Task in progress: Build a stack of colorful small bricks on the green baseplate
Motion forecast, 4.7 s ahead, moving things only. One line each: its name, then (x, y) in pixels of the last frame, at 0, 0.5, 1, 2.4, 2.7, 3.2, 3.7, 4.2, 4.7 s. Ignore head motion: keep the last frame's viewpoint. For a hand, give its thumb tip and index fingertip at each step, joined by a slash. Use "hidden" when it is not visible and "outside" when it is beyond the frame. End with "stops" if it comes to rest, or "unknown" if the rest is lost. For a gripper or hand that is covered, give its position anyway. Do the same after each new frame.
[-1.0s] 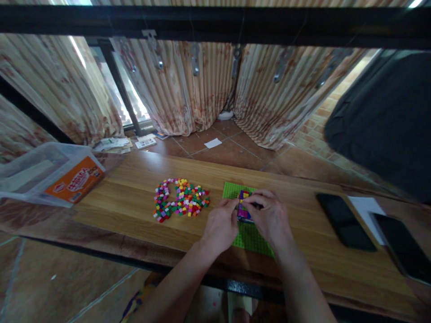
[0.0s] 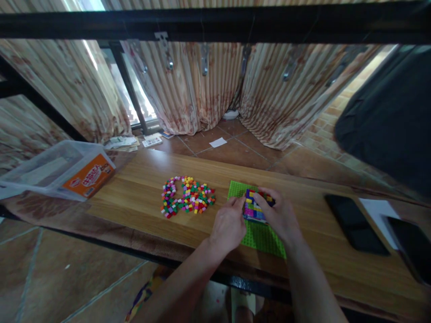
left hand: (240, 212)/(249, 200) (233, 208)/(240, 198) (189, 203)/(195, 201) (248, 201)/(244, 207) (242, 203)/(246, 200) (246, 207)/(250, 203) stops
right hand: (256, 194)/(258, 191) (253, 197)/(257, 192) (264, 191)/(261, 190) (260, 202)/(257, 202) (258, 203)/(257, 202) (257, 201)/(256, 202) (259, 198)/(259, 199) (255, 197)/(259, 198) (254, 198)/(257, 199)

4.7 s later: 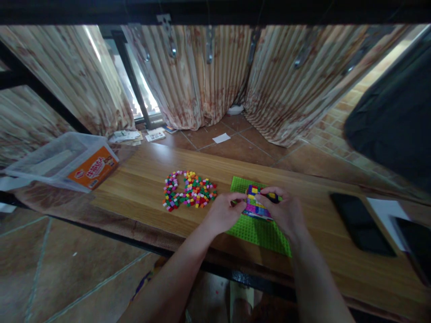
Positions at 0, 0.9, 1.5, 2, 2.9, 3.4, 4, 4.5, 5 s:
left hand: (246, 204)/(251, 200) (199, 197)/(208, 193) (209, 199)/(214, 195) (212, 197)/(214, 194) (204, 284)/(212, 273) (196, 296)/(198, 272) (167, 205)/(159, 191) (181, 173)/(181, 167) (179, 167)/(188, 173)
right hand: (256, 193)/(259, 195) (268, 189)/(265, 191) (268, 189)/(265, 192) (267, 189)/(265, 191) (319, 317)/(298, 298) outside outside/(260, 301) (199, 188)/(211, 178) (196, 179)/(199, 174)

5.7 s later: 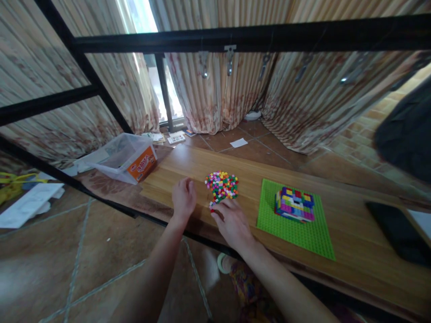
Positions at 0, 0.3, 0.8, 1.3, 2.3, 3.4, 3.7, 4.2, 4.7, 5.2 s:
small teal-green brick: hidden hidden hidden hidden hidden hidden (229, 197) (263, 198) (257, 202) (254, 206)
left hand: (192, 182)/(194, 181) (200, 187)/(197, 181) stops
right hand: (214, 213)/(210, 212) (217, 210)/(213, 209) (229, 207)/(225, 205) (224, 203)/(223, 205) (247, 195)/(243, 193) (218, 203)/(219, 204) (227, 200)/(225, 199) (262, 199)/(258, 193) (260, 204)/(256, 202) (255, 209)/(252, 205)

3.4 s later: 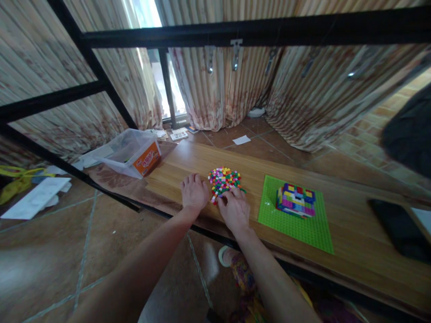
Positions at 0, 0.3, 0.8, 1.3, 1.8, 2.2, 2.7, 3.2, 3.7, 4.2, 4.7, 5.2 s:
small teal-green brick: hidden (230, 191) (264, 193) (257, 196) (254, 200) (248, 201) hidden hidden hidden hidden hidden hidden
small pink brick: hidden hidden hidden hidden hidden hidden hidden hidden (255, 194) (310, 191) (282, 188) (286, 189)
right hand: (219, 198)/(221, 199) (228, 194)/(227, 194) (262, 193)/(259, 188) (260, 198)/(256, 196) (256, 203)/(252, 199) (253, 203)/(248, 203) (251, 202)/(248, 204) (239, 195)/(238, 196) (257, 195)/(251, 198) (312, 192)/(304, 193) (285, 189)/(281, 188) (289, 190)/(283, 189)

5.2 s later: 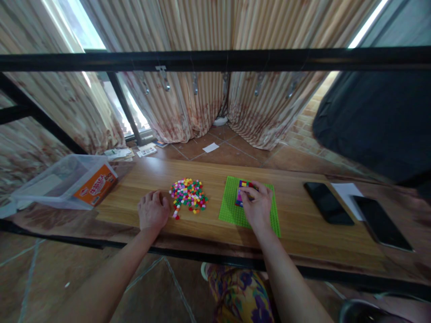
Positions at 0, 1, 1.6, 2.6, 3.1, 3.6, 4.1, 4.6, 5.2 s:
small pale brick: hidden hidden hidden hidden (207, 203) (247, 192) stops
right hand: (243, 191)/(239, 191) (244, 198)/(237, 192) (247, 188)/(246, 181) (202, 210)/(197, 212) (210, 206)/(206, 207) (250, 197)/(244, 194) (244, 198)/(243, 193) (246, 195)/(245, 193) (244, 194)/(244, 192)

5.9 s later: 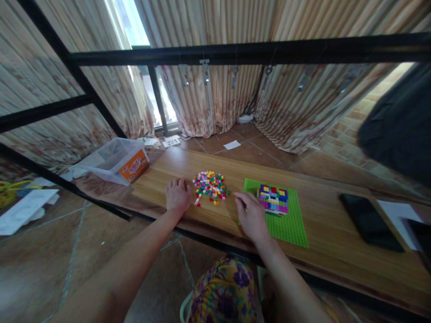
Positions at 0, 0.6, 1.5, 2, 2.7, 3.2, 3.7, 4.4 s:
small light-colored brick: hidden (227, 193) (272, 194) (270, 195) (269, 195) hidden hidden hidden
right hand: (239, 199)/(232, 196) (228, 194)/(223, 195) (273, 194)/(272, 195) (268, 195)/(271, 191) (268, 194)/(273, 191) (270, 189)/(275, 184) (275, 188)/(280, 183) (224, 199)/(220, 199)

